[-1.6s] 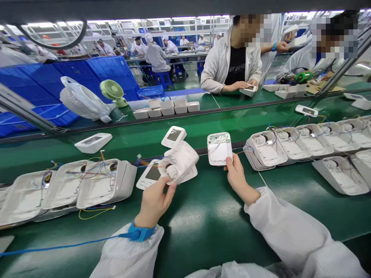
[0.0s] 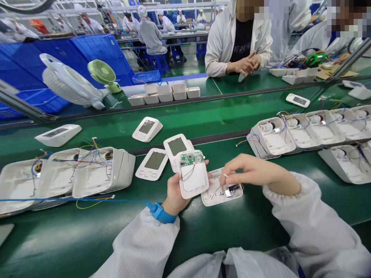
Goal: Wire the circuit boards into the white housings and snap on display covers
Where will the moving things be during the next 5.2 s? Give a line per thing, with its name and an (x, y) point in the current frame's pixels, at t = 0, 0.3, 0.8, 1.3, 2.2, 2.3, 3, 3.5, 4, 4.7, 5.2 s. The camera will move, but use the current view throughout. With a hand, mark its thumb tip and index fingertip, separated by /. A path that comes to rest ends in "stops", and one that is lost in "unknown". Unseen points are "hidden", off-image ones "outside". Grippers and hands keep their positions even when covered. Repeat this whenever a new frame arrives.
white display cover with circuit board: (193, 174) (197, 178) (195, 178) (199, 181) (198, 181) (198, 182) (199, 180) (198, 179) (200, 180) (204, 182) (201, 176)
left hand: (180, 171)/(201, 159) (194, 184)/(205, 167) (193, 184)/(202, 165) (196, 188)/(200, 176) (199, 186)/(202, 173) (200, 187)/(202, 173) (199, 186)/(203, 174) (198, 186)/(202, 174) (200, 185)/(204, 172) (201, 184)/(208, 173) unknown
right hand: (225, 184)/(223, 190) (213, 178)/(210, 185) (213, 167)/(214, 172) (207, 175)/(209, 178) (210, 173)/(208, 176) (210, 173)/(209, 177) (210, 173)/(211, 181) (210, 170)/(209, 176) (210, 169)/(210, 174) (205, 183)/(209, 180) (209, 178)/(209, 182)

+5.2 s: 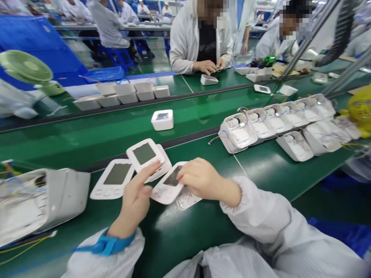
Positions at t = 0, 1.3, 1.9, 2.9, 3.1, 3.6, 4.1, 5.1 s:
white display cover with circuit board: (171, 182) (164, 185) (163, 183) (167, 183) (165, 181) stops
right hand: (180, 183)/(181, 187) (180, 180)/(181, 178) (181, 179)/(181, 179) (182, 180)/(183, 182) (182, 180)/(183, 182) (182, 180)/(182, 183) (183, 180)/(184, 183) (190, 174)/(189, 173)

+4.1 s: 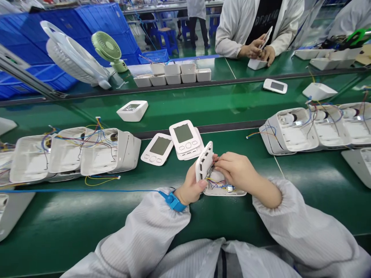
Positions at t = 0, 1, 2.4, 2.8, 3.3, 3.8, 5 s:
white housing with wires: (224, 185) (224, 185) (224, 185) (224, 185) (224, 185) (224, 185) (235, 183)
white display cover with circuit board: (205, 163) (203, 162) (206, 164) (209, 164) (209, 164) (210, 166) (228, 179)
left hand: (205, 182)/(214, 157) (205, 181)/(212, 159) (210, 185)/(213, 157) (213, 183)/(215, 155) (211, 183)/(215, 156) (215, 186)/(214, 152) (223, 199)/(232, 162)
right hand: (217, 166)/(216, 170) (223, 163)/(221, 162) (218, 169)/(218, 167) (216, 165)/(218, 168) (228, 163)/(228, 162) (226, 177)/(220, 180) (234, 171)/(228, 171)

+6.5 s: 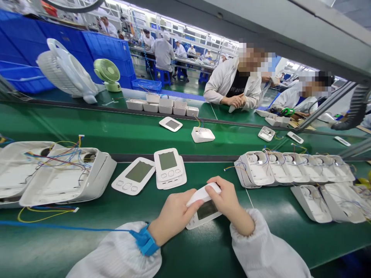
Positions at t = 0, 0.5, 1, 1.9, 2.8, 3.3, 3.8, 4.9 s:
white housing with wires: (203, 197) (197, 193) (208, 180) (194, 197) (201, 156) (167, 127) stops
white display cover with circuit board: (204, 210) (194, 206) (216, 188) (190, 204) (199, 153) (167, 124) stops
white housing with wires: (266, 134) (266, 134) (266, 134) (266, 134) (266, 134) (266, 134) (266, 134) (207, 139)
left hand: (201, 200)/(196, 206) (194, 192)/(196, 196) (191, 193)/(181, 170) (202, 211)/(196, 185) (214, 254)/(216, 239) (216, 254)/(218, 237) outside/(235, 275) (222, 245)/(229, 231)
right hand: (207, 186)/(207, 185) (205, 186)/(205, 179) (203, 199)/(206, 178) (203, 208)/(199, 188) (218, 156)/(214, 166) (188, 155)/(184, 154) (192, 154)/(188, 154) (212, 149)/(213, 151)

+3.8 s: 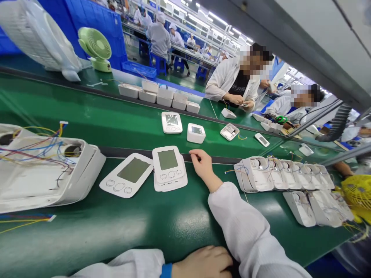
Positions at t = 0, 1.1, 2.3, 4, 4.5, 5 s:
white housing with wires: (230, 132) (215, 141) (216, 224) (213, 221) (214, 222) (208, 227)
white display cover with circuit board: (262, 140) (262, 140) (262, 140) hidden hidden (242, 210)
left hand: outside (227, 254)/(233, 239) (204, 217)/(214, 203) (203, 211)/(210, 203) (203, 208)/(210, 204) (189, 199)/(192, 182)
right hand: (194, 154)/(189, 154) (215, 150)/(215, 152) (219, 196)/(216, 197) unknown

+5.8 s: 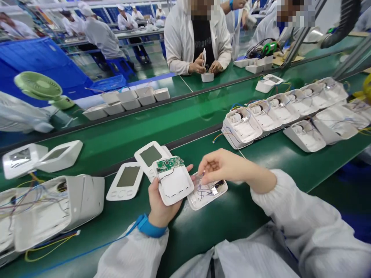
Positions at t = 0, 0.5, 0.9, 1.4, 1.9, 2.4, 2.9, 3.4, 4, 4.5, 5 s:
left hand: (159, 174)/(179, 162) (176, 181)/(182, 169) (176, 186)/(181, 168) (178, 185)/(183, 170) (184, 189)/(185, 175) (184, 189)/(185, 176) (183, 188)/(182, 177) (185, 190)/(186, 178) (185, 190)/(184, 175) (184, 190)/(182, 176) unknown
right hand: (201, 182)/(202, 177) (184, 179)/(183, 177) (190, 172)/(191, 168) (193, 166)/(195, 171) (190, 175)/(191, 179) (190, 175)/(192, 179) (187, 174)/(189, 178) (187, 176)/(188, 180) stops

